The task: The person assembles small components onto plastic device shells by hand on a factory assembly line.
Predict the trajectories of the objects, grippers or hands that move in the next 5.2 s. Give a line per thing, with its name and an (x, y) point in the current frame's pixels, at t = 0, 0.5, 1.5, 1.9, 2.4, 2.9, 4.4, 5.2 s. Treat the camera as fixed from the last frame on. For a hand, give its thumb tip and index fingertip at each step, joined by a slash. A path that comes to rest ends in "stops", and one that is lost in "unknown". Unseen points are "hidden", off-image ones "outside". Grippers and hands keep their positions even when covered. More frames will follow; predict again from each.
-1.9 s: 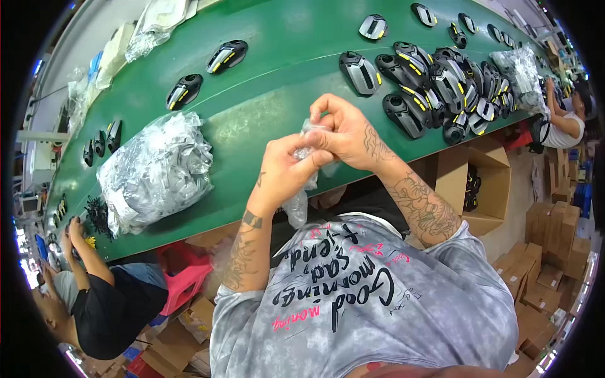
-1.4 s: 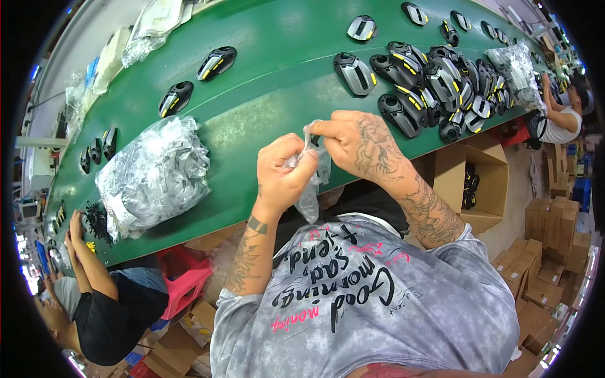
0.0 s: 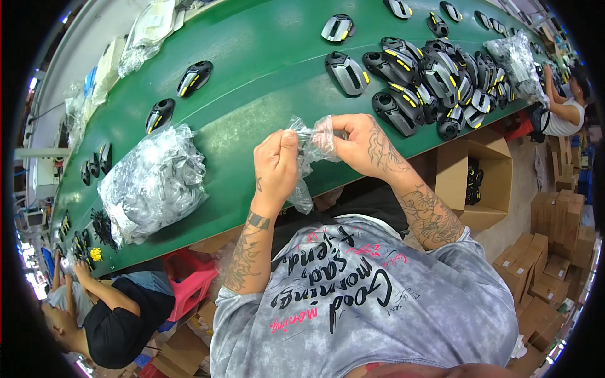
small clear plastic bag: (306, 156) (298, 131) (275, 136) (297, 176) (299, 175) (306, 179) (248, 224) hidden
black plastic clip: (307, 138) (342, 116) (372, 106) (304, 125) (309, 130) hidden hidden hidden
black and silver device shell: (337, 28) (337, 28) (310, 69) (298, 122) (297, 121) (304, 124) (227, 183) (201, 81)
left hand: (292, 132)/(293, 145) (261, 108)/(265, 127) (300, 107)/(282, 80) (298, 144)/(291, 116) (295, 137)/(288, 115) (297, 136)/(289, 117) (224, 187)/(215, 175) (191, 240)/(186, 237)
right hand: (318, 143)/(322, 141) (350, 130)/(351, 123) (392, 112)/(389, 114) (319, 121)/(320, 120) (322, 127)/(328, 127) (309, 134)/(326, 100) (221, 91)/(221, 80) (265, 94)/(258, 72)

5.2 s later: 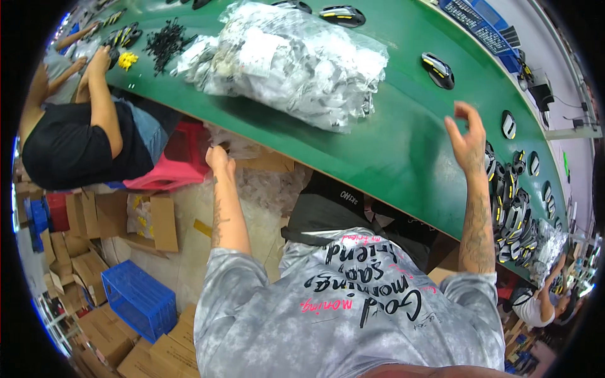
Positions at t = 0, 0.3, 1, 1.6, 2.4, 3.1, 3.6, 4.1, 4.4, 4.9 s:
black and silver device shell: (483, 159) (483, 159) (483, 159) (483, 159) (483, 159) (483, 159) (483, 159) (483, 159) (485, 149) (457, 148)
small clear plastic bag: hidden hidden (351, 85) (443, 182) (424, 158) (436, 173) (442, 162) (438, 156) (436, 153) (432, 147)
black plastic clip: hidden hidden hidden hidden hidden (436, 173) (460, 162) (447, 166) (455, 190) (462, 182)
left hand: (221, 141)/(218, 134) (251, 132)/(248, 126) (217, 170)/(213, 166) (449, 157)/(447, 162) (447, 189)/(461, 175) (435, 173)/(426, 182) (445, 152)/(450, 153) (479, 151)/(455, 144) (486, 165)/(472, 134) (443, 167)/(442, 132)
right hand: (449, 120)/(457, 104) (456, 197)/(463, 186) (337, 96)/(349, 95) (453, 198)/(452, 179) (426, 183)/(426, 179) (439, 182)/(430, 182) (451, 188)/(455, 178) (452, 178)/(454, 165) (443, 203)/(450, 187) (453, 198)/(458, 191)

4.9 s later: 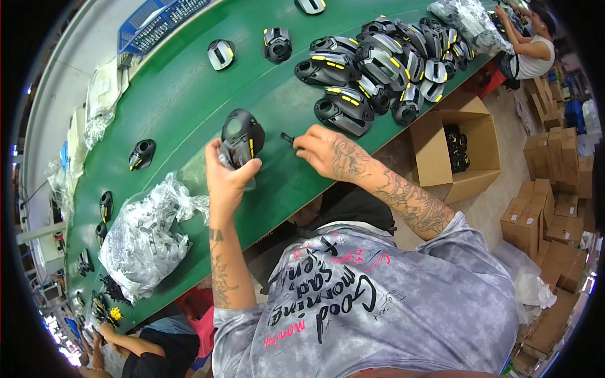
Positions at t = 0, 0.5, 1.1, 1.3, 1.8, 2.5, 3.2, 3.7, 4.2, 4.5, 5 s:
black and silver device shell: (242, 138) (256, 151) (252, 155) (251, 159) (253, 159) (245, 164) (235, 171) (192, 136) (138, 174) stops
small clear plastic bag: (232, 165) (252, 185) (253, 187) (259, 193) (263, 194) (263, 196) (251, 198) (206, 158) (226, 205) (245, 242) (242, 231)
black plastic clip: (288, 139) (257, 155) (261, 157) (263, 161) hidden hidden hidden hidden hidden hidden hidden
small clear plastic bag: (199, 206) (199, 206) (199, 206) (199, 206) (199, 206) (199, 206) (199, 206) (199, 206) (203, 204) (221, 197) (243, 196)
left hand: (257, 161)/(228, 139) (258, 169)/(246, 146) (255, 170)/(248, 146) (254, 165)/(250, 146) (257, 168)/(252, 148) (258, 165)/(252, 149) (246, 171)/(244, 150) (195, 127)/(197, 126) (219, 207)/(213, 211) (232, 195)/(243, 203) (224, 188)/(236, 199)
right hand: (303, 156)/(300, 144) (269, 147)/(270, 144) (271, 142)/(275, 138) (269, 152)/(274, 141) (264, 161)/(265, 124) (256, 170)/(265, 124) (262, 156)/(260, 131) (266, 101)/(269, 79) (289, 183)/(284, 173) (230, 191)/(227, 190) (258, 144)/(260, 144)

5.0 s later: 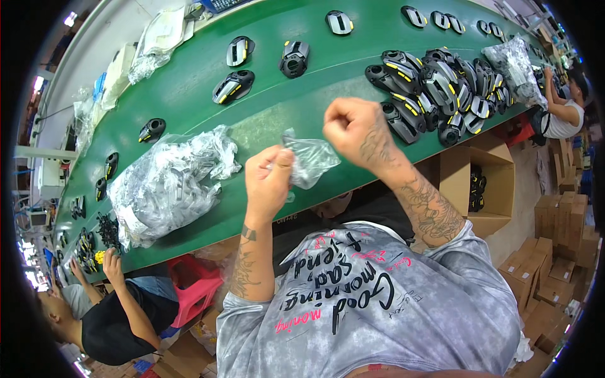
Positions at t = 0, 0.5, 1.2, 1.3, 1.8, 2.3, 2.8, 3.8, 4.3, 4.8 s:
small clear plastic bag: (289, 197) (287, 198) (295, 201) (297, 201) (303, 203) (299, 201) (306, 195) hidden hidden hidden
small clear plastic bag: (308, 159) (308, 146) (311, 154) (307, 146) (300, 136) (297, 140) (307, 134) (358, 152) hidden hidden
black plastic clip: hidden hidden hidden hidden (300, 131) (287, 136) (298, 133) (401, 132) (437, 134) (417, 136)
left hand: (287, 148)/(292, 165) (288, 153)/(294, 169) (303, 160)/(308, 160) (317, 164)/(315, 162) (302, 153)/(314, 176) (283, 154)/(301, 182) (298, 152)/(302, 181) (337, 138)/(339, 124) (394, 148)/(397, 133) (357, 151)/(352, 135)
right hand: (333, 118)/(334, 120) (335, 115)/(336, 109) (326, 149)/(322, 133) (330, 139)/(325, 124) (323, 152)/(324, 152) (368, 121)/(357, 123) (359, 146)/(340, 139) (376, 150)/(372, 150) (447, 138)/(440, 130) (425, 141)/(422, 132)

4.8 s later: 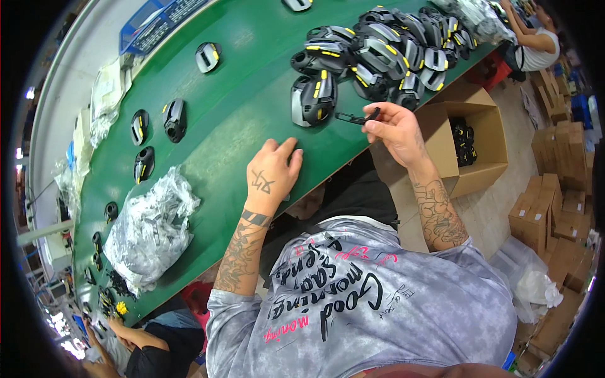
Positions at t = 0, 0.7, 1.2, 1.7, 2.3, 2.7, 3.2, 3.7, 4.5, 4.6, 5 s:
small clear plastic bag: hidden hidden (250, 209) (267, 190) (279, 187) (278, 182) (278, 184) (274, 189) (276, 190) (276, 196) (275, 195)
black plastic clip: (357, 118) (321, 86) (259, 110) (257, 153) (265, 153) hidden hidden hidden (250, 158) (251, 165) (251, 166)
black and silver device shell: (303, 101) (291, 120) (245, 155) (248, 153) (256, 146) (250, 148) (246, 150) (242, 152) (234, 155) (234, 159) (231, 161)
left hand: (299, 153)/(289, 138) (294, 153)/(279, 105) (251, 174)/(224, 156) (256, 174)/(239, 147) (256, 166)/(244, 148) (247, 169)/(236, 146) (249, 173)/(236, 146) (248, 189)/(238, 144) (251, 179)/(226, 146) (251, 183)/(227, 147) (250, 186)/(229, 149)
right hand: (367, 122)/(363, 111) (325, 87)/(328, 84) (264, 112)/(268, 107) (255, 147)/(264, 140) (261, 151)/(275, 142) (252, 161)/(256, 114) (254, 162)/(251, 107) (249, 160)/(254, 116) (250, 170)/(271, 141) (250, 164)/(273, 137) (252, 162)/(268, 146)

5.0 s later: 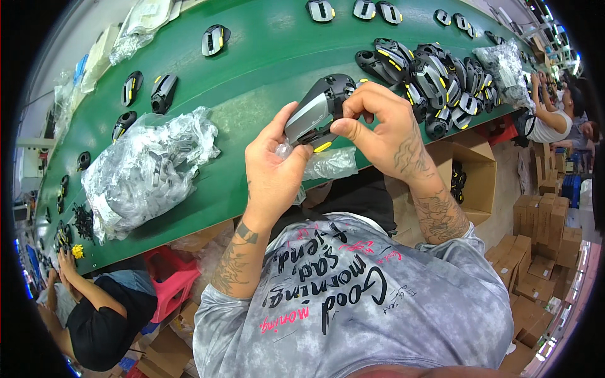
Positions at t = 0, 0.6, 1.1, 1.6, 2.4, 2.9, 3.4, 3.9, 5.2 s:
small clear plastic bag: (328, 164) (329, 171) (335, 175) (319, 171) (274, 131) (222, 172) (247, 166) (288, 148) hidden
black and silver device shell: (320, 111) (321, 115) (327, 114) (311, 117) (251, 94) (185, 67) stops
left hand: (307, 147)/(297, 105) (311, 150)/(297, 105) (316, 138)/(301, 107) (296, 135)/(290, 106) (251, 101)/(239, 92) (228, 161)/(221, 156) (247, 130)/(244, 136) (284, 131)/(283, 146) (158, 54)/(150, 66)
right hand: (334, 122)/(350, 115) (337, 122)/(353, 118) (318, 137)/(336, 79) (321, 121)/(325, 78) (304, 92)/(315, 77) (252, 122)/(255, 124) (241, 117)/(264, 127) (286, 109)/(295, 107) (317, 127)/(314, 124)

